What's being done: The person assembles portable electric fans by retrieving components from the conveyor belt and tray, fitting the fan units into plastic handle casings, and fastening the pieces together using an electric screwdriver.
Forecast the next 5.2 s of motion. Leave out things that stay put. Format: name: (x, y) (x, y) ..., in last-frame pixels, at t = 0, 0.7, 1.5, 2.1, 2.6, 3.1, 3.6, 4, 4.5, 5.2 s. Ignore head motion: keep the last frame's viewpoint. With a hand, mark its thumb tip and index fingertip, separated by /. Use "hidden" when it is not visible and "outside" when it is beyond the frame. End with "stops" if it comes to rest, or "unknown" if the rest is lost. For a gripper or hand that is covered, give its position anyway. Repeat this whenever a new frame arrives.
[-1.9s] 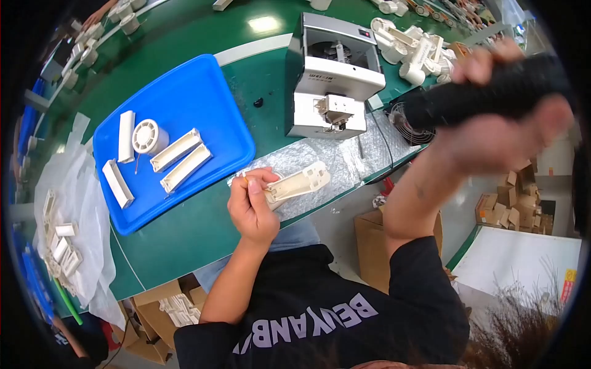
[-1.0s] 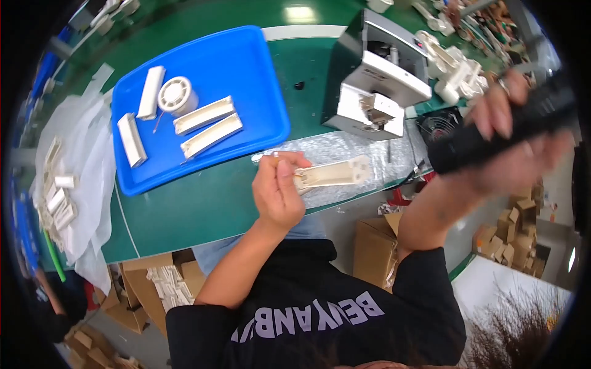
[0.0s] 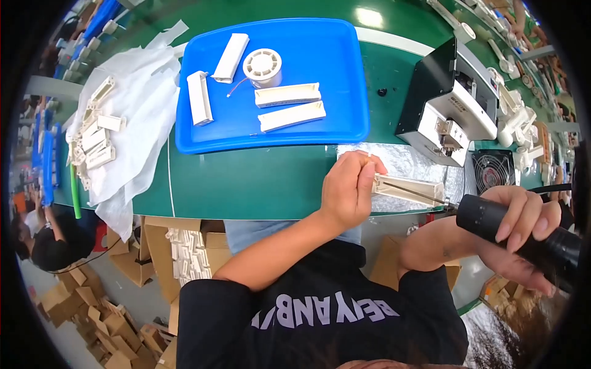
black electric screwdriver: (517, 232) (546, 195) (546, 146) (546, 146) (546, 146) (546, 146) (546, 146) (546, 146) (546, 146) (533, 120)
white fan with handle: (403, 189) outside stops
round white fan head: hidden outside (151, 108) (272, 175) (367, 193) (360, 183) (367, 185) (359, 174) (370, 180) (384, 190)
white handle casing: (292, 116) (292, 116) (280, 120) (347, 162) (398, 208) (395, 190) (397, 186) (392, 189) (389, 173) (393, 178)
left hand: (370, 163)/(373, 169) outside (130, 88)/(150, 80) (293, 198)/(298, 192) (390, 226)/(398, 176) (384, 199)/(379, 168) (384, 194)/(380, 164) (370, 198)/(378, 178) (374, 167)/(374, 171) (377, 160)/(379, 163)
right hand: (529, 308)/(540, 239) (553, 229)/(543, 184) (303, 132)/(289, 118) (355, 175)/(351, 152) (407, 229)/(417, 197) (382, 197)/(407, 157) (378, 193)/(398, 164) (376, 200)/(396, 172) (472, 207)/(526, 184) unknown

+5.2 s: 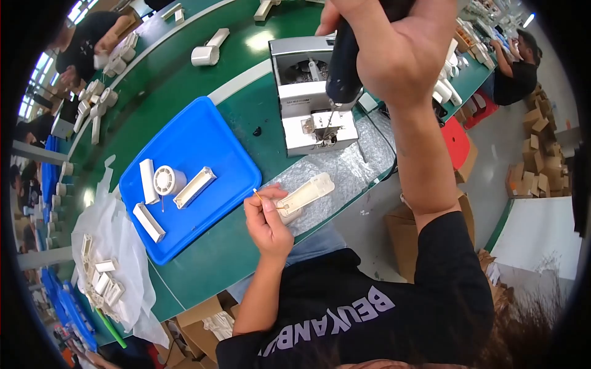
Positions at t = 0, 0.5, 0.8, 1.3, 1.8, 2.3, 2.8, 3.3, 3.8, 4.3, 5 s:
black electric screwdriver: (349, 51) (407, 146) (394, 148) (400, 141) (517, 86) (436, 47) (381, 54) (388, 138) (405, 139) (379, 54) (361, 62)
left hand: (267, 199)/(273, 199) (261, 206)/(264, 205) (260, 206)/(262, 205) (261, 203)/(263, 204) (260, 202)/(267, 200) (265, 205)/(273, 201) (261, 205)/(270, 201) stops

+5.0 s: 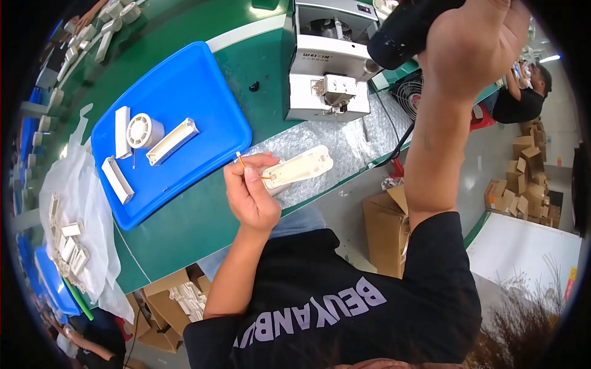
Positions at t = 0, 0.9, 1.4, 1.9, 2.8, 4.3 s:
black electric screwdriver: (411, 30) (415, 151) (465, 40) (482, 156) (455, 151) (456, 38)
white handle casing: (298, 168) (337, 166) (306, 169) (316, 166) (346, 166) (176, 11)
round white fan head: (144, 131) (144, 131) (144, 131) (144, 131) (144, 131) (92, 153)
left hand: (251, 168)/(258, 167) (251, 169)/(257, 167) (257, 169)/(262, 165) (256, 169)/(260, 168) (258, 169)/(264, 167) (95, 159)/(75, 139)

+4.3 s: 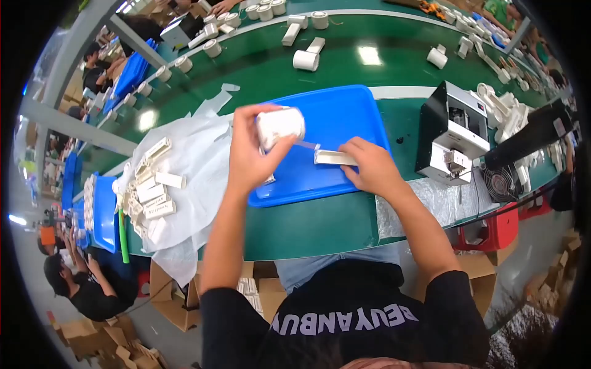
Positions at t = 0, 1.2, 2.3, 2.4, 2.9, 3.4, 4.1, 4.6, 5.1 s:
black electric screwdriver: (531, 137) (531, 137) (531, 137) (531, 137) (531, 137) (526, 149) (520, 213) (514, 191) (519, 193)
round white fan head: (281, 127) (390, 218) (394, 217) (396, 214) (398, 211) hidden hidden hidden hidden
white handle casing: (336, 158) (424, 201) (408, 216) (412, 211) (422, 222) (418, 211) (421, 212) (426, 207) (428, 208)
left hand: (296, 135)/(276, 107) (413, 232)/(400, 200) (407, 219)/(403, 197) (408, 220)/(401, 196) (403, 227)/(406, 221) (403, 205)/(402, 209) (398, 201)/(401, 203) stops
right hand: (352, 168)/(347, 152) (421, 214)/(429, 187) (402, 224)/(412, 205) (401, 223)/(411, 203) (413, 231)/(426, 211) (532, 165)/(544, 147) (559, 211)/(544, 139) (548, 218)/(526, 131) (559, 195)/(530, 135)

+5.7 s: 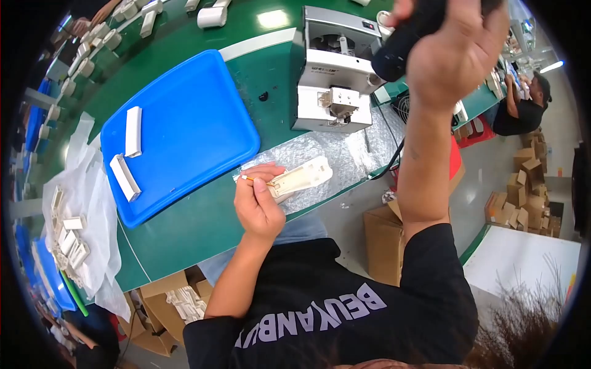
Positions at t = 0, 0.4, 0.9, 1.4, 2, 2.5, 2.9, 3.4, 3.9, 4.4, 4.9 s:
black electric screwdriver: (411, 39) (421, 148) (392, 174) (485, 166) (453, 159) (371, 157) (368, 157) (391, 176) (525, 173) (473, 35) (473, 35)
round white fan head: hidden hidden hidden hidden hidden hidden hidden hidden (224, 142) (159, 48) (180, 45)
white handle casing: (300, 178) (309, 177) (315, 181) (302, 176) (311, 178) (316, 180) (317, 180) (322, 178) (221, 87) (157, 32) (159, 41)
left hand: (262, 176)/(271, 176) (259, 178)/(266, 181) (262, 177)/(267, 183) (269, 175)/(269, 179) (266, 177)/(268, 178) (266, 179)/(269, 176) (270, 177)/(271, 175) (274, 178)/(270, 183) (191, 115)/(203, 119) (151, 41)/(146, 46) (95, 73)/(88, 65)
right hand: outside (541, 125)/(456, 51) (524, 223)/(460, 135) unknown

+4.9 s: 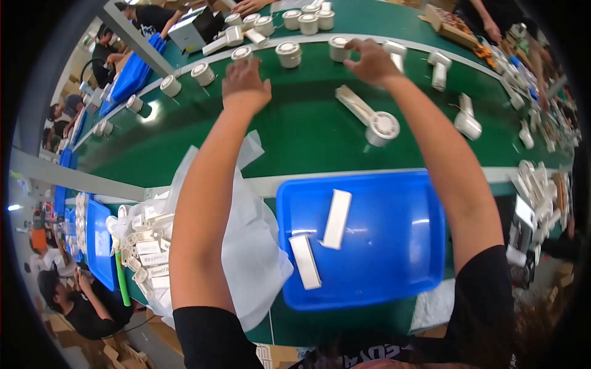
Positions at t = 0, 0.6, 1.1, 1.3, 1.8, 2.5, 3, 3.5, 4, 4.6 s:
white handle casing: (305, 261) (305, 261) (305, 261) (305, 261) (305, 261) (305, 261) (305, 261) (375, 338) (446, 334) (464, 353)
round white fan head: (288, 54) (243, 57) (229, 56) (251, 75) (407, 255) (387, 237) stops
round white fan head: (242, 55) (200, 73) (217, 65) (230, 85) (267, 177) (336, 323) (326, 347) (326, 355) (412, 357) (426, 337)
round white fan head: (340, 48) (299, 54) (313, 48) (328, 47) (417, 105) (416, 215) stops
round white fan head: hidden hidden hidden hidden (425, 154) (413, 259) (425, 281) stops
left hand: (268, 82)/(260, 64) (245, 68)/(231, 49) (237, 65)/(224, 46) (259, 100)/(246, 69) (394, 274)/(401, 236) (307, 317)/(331, 293) (336, 341)/(329, 325) (327, 340)/(340, 337) (419, 342)/(426, 338) (430, 338)/(431, 333)
right hand: (345, 62)/(347, 43) (294, 57)/(311, 43) (311, 59)/(323, 39) (324, 56)/(336, 38) (429, 142)/(423, 117) (413, 266)/(428, 244) (356, 300)/(362, 288) (388, 336)/(396, 325) (453, 332)/(461, 309) (457, 351)/(469, 341)

